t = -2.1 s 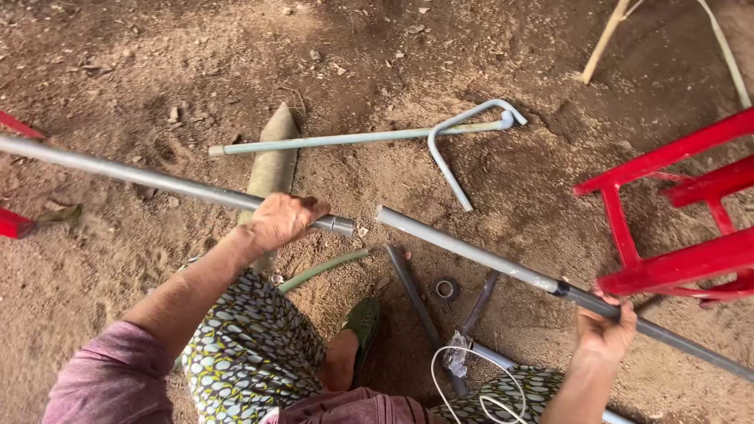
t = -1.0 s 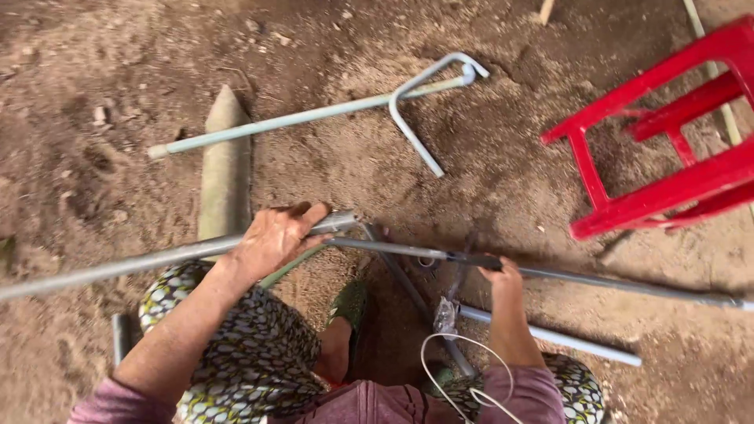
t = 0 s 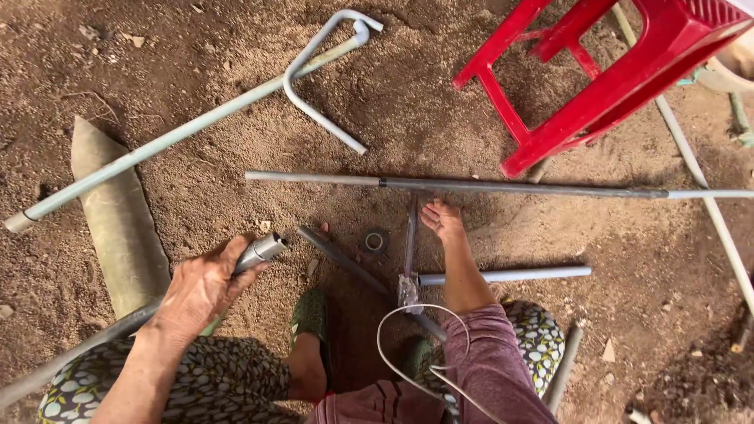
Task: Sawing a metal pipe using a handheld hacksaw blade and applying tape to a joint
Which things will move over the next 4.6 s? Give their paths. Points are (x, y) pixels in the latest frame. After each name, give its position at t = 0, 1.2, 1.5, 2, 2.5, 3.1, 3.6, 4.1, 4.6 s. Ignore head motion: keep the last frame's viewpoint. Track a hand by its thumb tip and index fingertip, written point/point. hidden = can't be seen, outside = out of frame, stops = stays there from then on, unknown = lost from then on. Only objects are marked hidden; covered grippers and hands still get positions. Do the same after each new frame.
thick grey pipe: (132, 322) (154, 330) (160, 328) (189, 318) (225, 296) (206, 342) stops
hacksaw blade with plastic-wrapped grip: (411, 247) (424, 247) (425, 245) (416, 261) (392, 217) (392, 158) (344, 176) (344, 154) (389, 163)
left hand: (251, 273)/(252, 252) (279, 265)/(272, 250) (284, 265)/(279, 250) (309, 252)/(303, 239) (307, 237)/(303, 228) (377, 237)/(380, 240) (378, 241)/(383, 233) (358, 227)/(350, 220) (375, 239)/(369, 227)
right hand: (437, 198)/(435, 200) (407, 279)/(416, 287) (409, 283)/(415, 281) (416, 282)/(416, 287) (398, 244)/(399, 244) (397, 223)/(397, 214) (381, 247)/(380, 224) (395, 235)/(387, 225) (393, 223)/(386, 215)

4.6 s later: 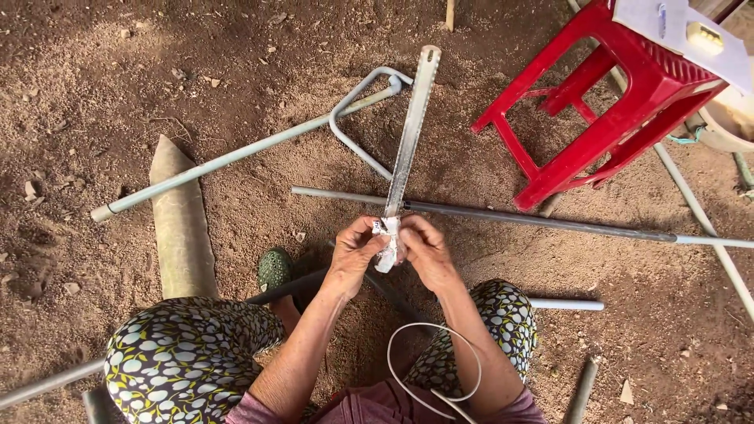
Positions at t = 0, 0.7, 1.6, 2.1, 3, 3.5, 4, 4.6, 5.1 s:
thick grey pipe: (250, 300) (250, 300) (250, 300) (250, 300) (250, 300) (251, 299) (252, 297) (219, 275) (253, 272)
hacksaw blade with plastic-wrapped grip: (408, 153) (437, 164) (424, 162) (430, 169) (438, 167) (449, 170) (443, 183) (393, 191) (378, 175)
left hand: (389, 238)/(385, 228) (382, 227)/(388, 232) (403, 239)/(406, 239) (410, 244)/(413, 246) (415, 263)/(408, 250) (357, 256)/(346, 254) (342, 272)/(334, 265) (341, 216)/(325, 208) (372, 216)/(368, 207)
right hand: (404, 231)/(398, 225) (402, 231)/(403, 228) (408, 232)/(410, 232) (405, 225)/(384, 226) (417, 217)/(394, 225) (431, 216)/(412, 224) (433, 220)/(421, 228) (407, 240)/(400, 242) (402, 236)/(408, 227)

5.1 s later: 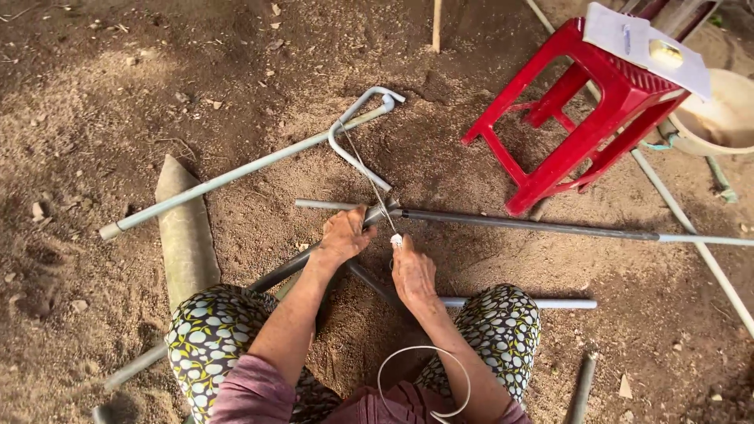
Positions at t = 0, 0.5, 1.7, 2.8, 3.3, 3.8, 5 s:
thick grey pipe: (259, 286) (266, 283) (266, 282) (267, 289) (273, 292) (268, 284) (272, 292)
hacksaw blade with plastic-wrapped grip: (375, 191) (382, 204) (383, 204) (382, 206) (375, 198) (387, 210) (391, 213)
left hand: (370, 229)/(366, 221) (383, 230)/(375, 225) (373, 221)/(366, 216) (384, 228)/(363, 241) (389, 237)/(378, 228) (372, 234)/(363, 232) (379, 245)/(372, 243)
right hand: (399, 247)/(404, 238) (406, 252)/(413, 245) (412, 252)/(411, 247) (413, 262)/(412, 251) (410, 251)/(410, 243) (424, 270)/(423, 256) (422, 270)/(422, 263)

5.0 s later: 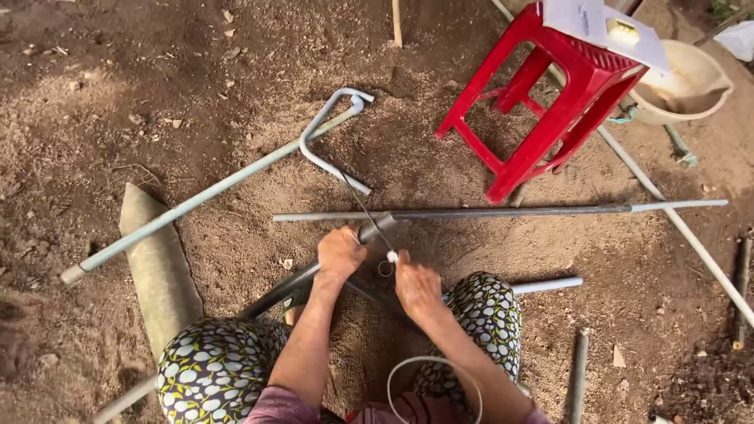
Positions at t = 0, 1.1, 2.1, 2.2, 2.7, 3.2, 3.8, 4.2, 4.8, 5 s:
thick grey pipe: (253, 311) (254, 308) (243, 304) (242, 304) (253, 308) (250, 310) (243, 306) (244, 305) (232, 294) (238, 303)
hacksaw blade with plastic-wrapped grip: (369, 214) (360, 199) (369, 223) (366, 218) (367, 207) (360, 204) (359, 213) (351, 203) (339, 203) (329, 187)
left hand: (360, 247)/(352, 246) (366, 245)/(356, 242) (350, 233)/(340, 231) (355, 235)/(346, 229) (363, 244)/(353, 237) (364, 243)/(354, 238) (354, 239)/(347, 233) (352, 238)/(346, 233) (329, 218)/(321, 214) (340, 228)/(331, 223)
right hand: (406, 268)/(405, 261) (395, 247)/(394, 238) (412, 289)/(410, 274) (411, 279)/(408, 265) (401, 267)/(402, 251) (398, 256)/(397, 244) (400, 269)/(399, 258) (392, 255)/(390, 243) (391, 263)/(390, 256) (378, 251)/(375, 242)

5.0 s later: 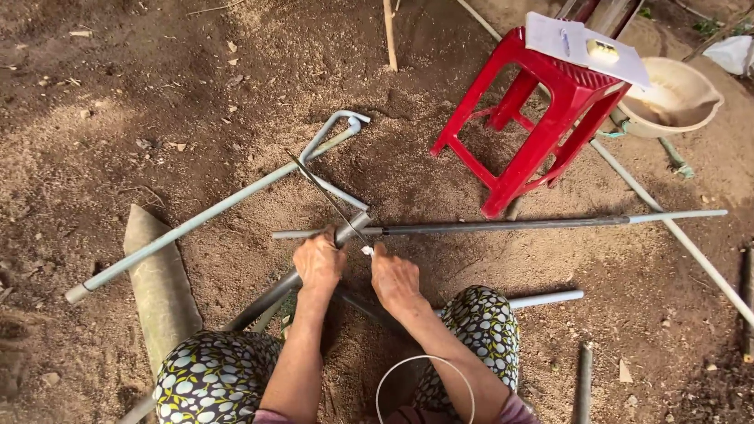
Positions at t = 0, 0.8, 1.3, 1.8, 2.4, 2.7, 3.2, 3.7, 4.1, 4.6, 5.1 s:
thick grey pipe: (245, 318) (251, 322) (253, 324) (247, 320) (229, 315) (247, 323) (249, 324) (251, 326) (248, 330) (247, 321) (252, 326)
hacksaw blade with plastic-wrapped grip: (332, 203) (351, 209) (347, 207) (346, 207) (354, 227) (347, 215) (349, 219) (357, 228) (354, 226) (360, 234) (355, 221)
left hand: (344, 242)/(336, 238) (354, 251)/(348, 249) (353, 245)/(348, 240) (353, 247)/(345, 238) (331, 235)/(323, 229) (351, 254)/(345, 246) (351, 254)/(346, 247) (355, 259)/(349, 250) (354, 257)/(348, 251) (344, 245)/(334, 237) (361, 262)/(353, 256)
right hand: (381, 264)/(378, 255) (392, 259)/(391, 252) (393, 257)/(391, 248) (392, 259)/(390, 246) (396, 284)/(395, 272) (383, 265)/(382, 259) (391, 272)/(389, 262) (395, 286)/(396, 275) (397, 276)/(395, 269) (406, 286)/(404, 280) (396, 274)/(394, 268)

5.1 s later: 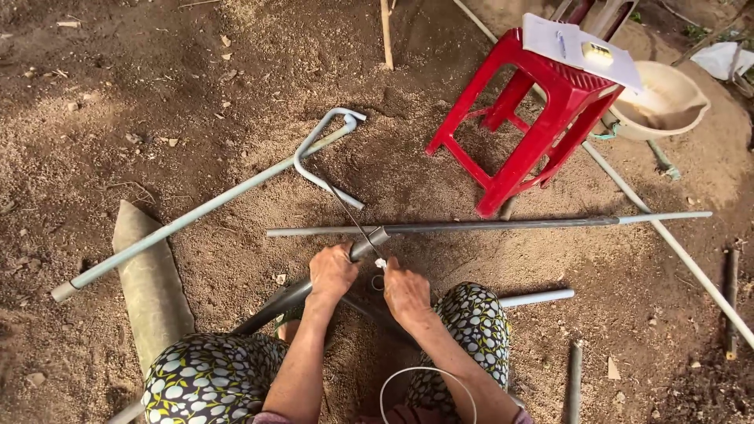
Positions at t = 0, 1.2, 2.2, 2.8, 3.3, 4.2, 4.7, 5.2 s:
thick grey pipe: (250, 325) (249, 320) (246, 322) (228, 315) (231, 318) (234, 323) (242, 326) (244, 325)
hacksaw blade with plastic-wrapped grip: (353, 220) (354, 220) (354, 222) (352, 226) (347, 216) (344, 219) (340, 208) (345, 209)
left hand: (359, 261)/(352, 255) (344, 250)/(343, 248) (348, 245)/(340, 244) (333, 235)/(324, 233) (340, 237)/(329, 234) (337, 243)/(330, 243) (350, 255)/(342, 249) (354, 251)/(344, 247)
right hand: (394, 274)/(392, 268) (397, 275)/(395, 263) (393, 272)/(393, 262) (398, 288)/(397, 271) (397, 277)/(395, 265) (392, 272)/(388, 268) (382, 265)/(378, 259) (388, 259)/(386, 252)

